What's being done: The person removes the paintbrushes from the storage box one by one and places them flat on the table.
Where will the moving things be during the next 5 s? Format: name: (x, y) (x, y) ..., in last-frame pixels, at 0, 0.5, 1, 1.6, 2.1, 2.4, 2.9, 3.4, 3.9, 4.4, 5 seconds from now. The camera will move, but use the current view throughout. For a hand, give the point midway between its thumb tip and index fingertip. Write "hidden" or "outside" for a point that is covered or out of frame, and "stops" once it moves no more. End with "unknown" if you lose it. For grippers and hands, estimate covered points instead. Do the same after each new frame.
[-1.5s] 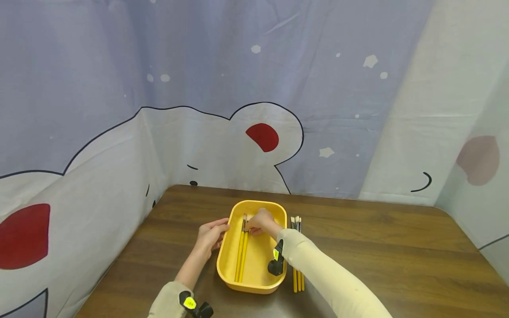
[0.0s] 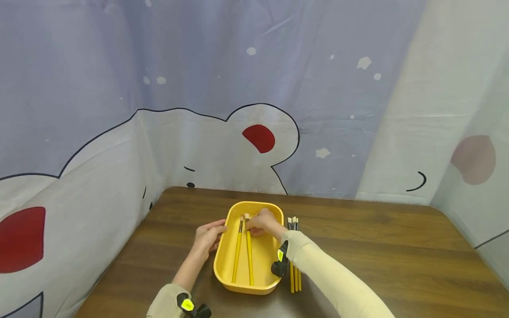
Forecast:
yellow paintbrush with white bristles: (250, 250) (249, 248) (253, 246) (252, 245) (257, 243) (260, 243) (262, 242) (266, 242) (271, 240) (279, 239) (289, 243)
right hand: (246, 226) (247, 223) (247, 219) (246, 216) (252, 214) (255, 214) (259, 212) (263, 212) (269, 210) (278, 209) (286, 213)

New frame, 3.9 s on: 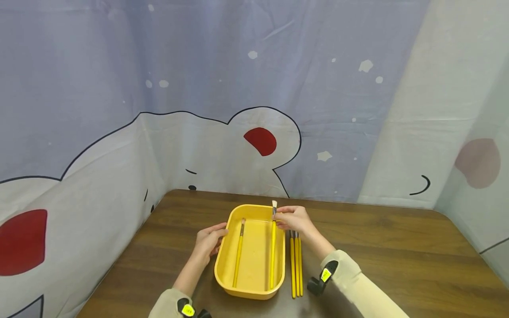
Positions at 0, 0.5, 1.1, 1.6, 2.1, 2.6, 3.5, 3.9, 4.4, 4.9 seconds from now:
yellow paintbrush with white bristles: (273, 244) (281, 243) (290, 247) (298, 249) (306, 251) (308, 255) (308, 258) stops
right hand: (271, 213) (279, 212) (287, 216) (295, 218) (301, 222) (303, 226) (303, 231) (303, 232) (302, 230) (300, 226)

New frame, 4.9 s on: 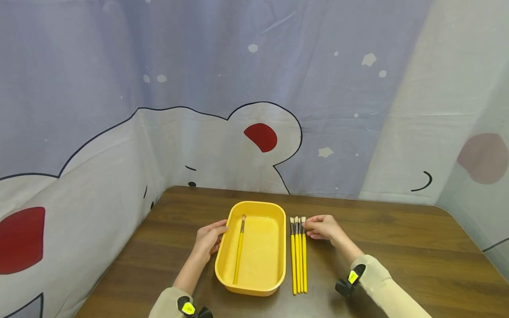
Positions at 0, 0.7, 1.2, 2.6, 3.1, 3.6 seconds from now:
right hand: (301, 223) (292, 218) (282, 214) (252, 206) (246, 207) (244, 211)

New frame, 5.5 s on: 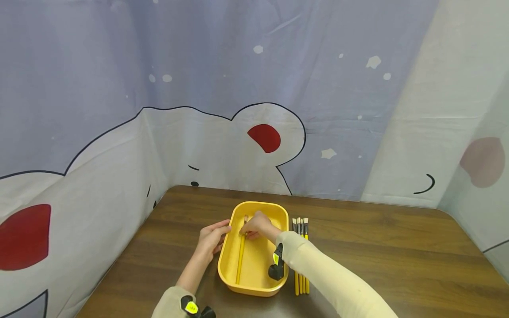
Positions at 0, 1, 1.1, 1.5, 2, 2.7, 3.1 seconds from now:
yellow paintbrush with tan bristles: (242, 249) (241, 249) (241, 249) (242, 249) (243, 248) (250, 244) (255, 244)
right hand: (241, 230) (240, 233) (240, 233) (240, 232) (241, 228) (246, 223) (249, 221)

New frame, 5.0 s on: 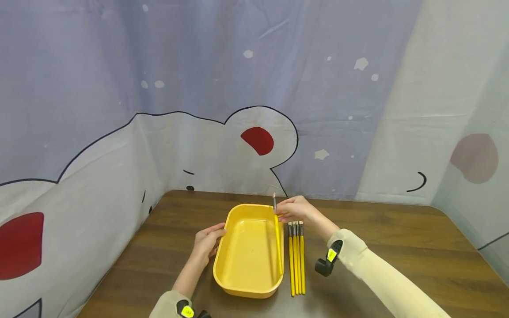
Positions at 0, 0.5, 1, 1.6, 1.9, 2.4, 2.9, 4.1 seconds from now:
yellow paintbrush with tan bristles: (278, 233) (285, 235) (293, 236) (302, 237) (307, 239) (310, 243) (312, 250) (309, 257)
right hand: (273, 208) (280, 210) (287, 212) (297, 214) (301, 216) (304, 220) (305, 227) (304, 234)

